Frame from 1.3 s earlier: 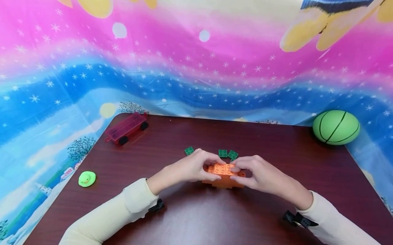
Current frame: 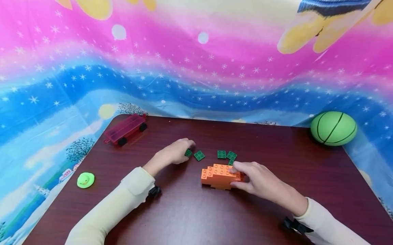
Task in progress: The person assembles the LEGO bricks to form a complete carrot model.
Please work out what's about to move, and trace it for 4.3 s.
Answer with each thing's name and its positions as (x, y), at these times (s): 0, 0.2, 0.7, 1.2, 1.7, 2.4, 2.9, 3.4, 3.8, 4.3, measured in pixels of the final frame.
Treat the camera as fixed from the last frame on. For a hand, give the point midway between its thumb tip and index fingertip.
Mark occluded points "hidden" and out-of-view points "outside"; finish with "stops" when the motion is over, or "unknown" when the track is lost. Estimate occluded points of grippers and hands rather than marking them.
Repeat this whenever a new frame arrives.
green LEGO brick: (189, 153) (187, 155) (195, 153) (212, 166) stops
green LEGO brick: (232, 162) (232, 162) (232, 162) (232, 162) (232, 162) (232, 162) (232, 162) (232, 162) (232, 163) (241, 164)
left hand: (189, 153) (187, 156) (198, 156) (216, 170) (216, 170) (217, 170) (217, 173) stops
right hand: (229, 182) (229, 181) (229, 181) (230, 182) (230, 181) (230, 181) (230, 181) (233, 163) (230, 168) (237, 168)

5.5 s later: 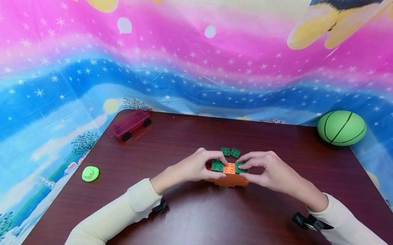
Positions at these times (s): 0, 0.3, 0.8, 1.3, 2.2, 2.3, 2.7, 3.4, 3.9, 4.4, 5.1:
green LEGO brick: (235, 153) (235, 153) (235, 153) (235, 153) (237, 153) (234, 160) (230, 165) stops
right hand: (237, 175) (237, 176) (237, 173) (233, 156) (233, 159) (230, 166) (226, 173) (227, 173) (226, 173) (226, 173) (230, 152)

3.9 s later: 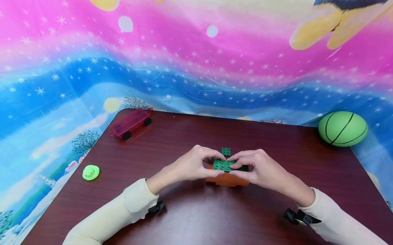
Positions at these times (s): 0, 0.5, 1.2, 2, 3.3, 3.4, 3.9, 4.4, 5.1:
green LEGO brick: (226, 151) (226, 151) (226, 151) (239, 149) (249, 166) (249, 166) (250, 167) (251, 171) (249, 171)
green LEGO brick: hidden hidden hidden hidden (202, 150) (202, 150) (202, 151) (203, 152) (210, 152)
left hand: (221, 168) (221, 168) (223, 168) (228, 169) (232, 173) (232, 173) (228, 162) (201, 154) (210, 156)
right hand: (227, 173) (227, 174) (231, 152) (235, 152) (244, 173) (244, 173) (244, 173) (229, 172) (225, 172)

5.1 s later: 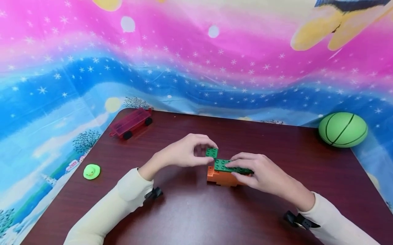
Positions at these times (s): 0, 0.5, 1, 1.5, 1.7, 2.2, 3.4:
orange LEGO carrot body: (225, 178) (225, 178) (225, 178) (228, 178) (228, 178) (230, 171) (228, 158)
green LEGO brick: (220, 165) (222, 165) (222, 165) (223, 165) (223, 165) (221, 154) (220, 140)
green LEGO brick: (242, 170) (242, 170) (241, 170) (242, 168) (242, 168) (241, 156) (239, 142)
green LEGO brick: (231, 167) (231, 167) (231, 168) (232, 166) (232, 166) (232, 154) (229, 141)
green LEGO brick: (249, 171) (249, 171) (249, 171) (251, 168) (251, 168) (249, 152) (244, 141)
green LEGO brick: (211, 152) (214, 162) (214, 162) (215, 162) (215, 162) (214, 150) (215, 137)
left hand: (211, 156) (213, 167) (214, 168) (216, 163) (210, 175) (213, 170) (213, 154)
right hand: (226, 172) (226, 172) (226, 172) (229, 171) (242, 168) (240, 170) (236, 158)

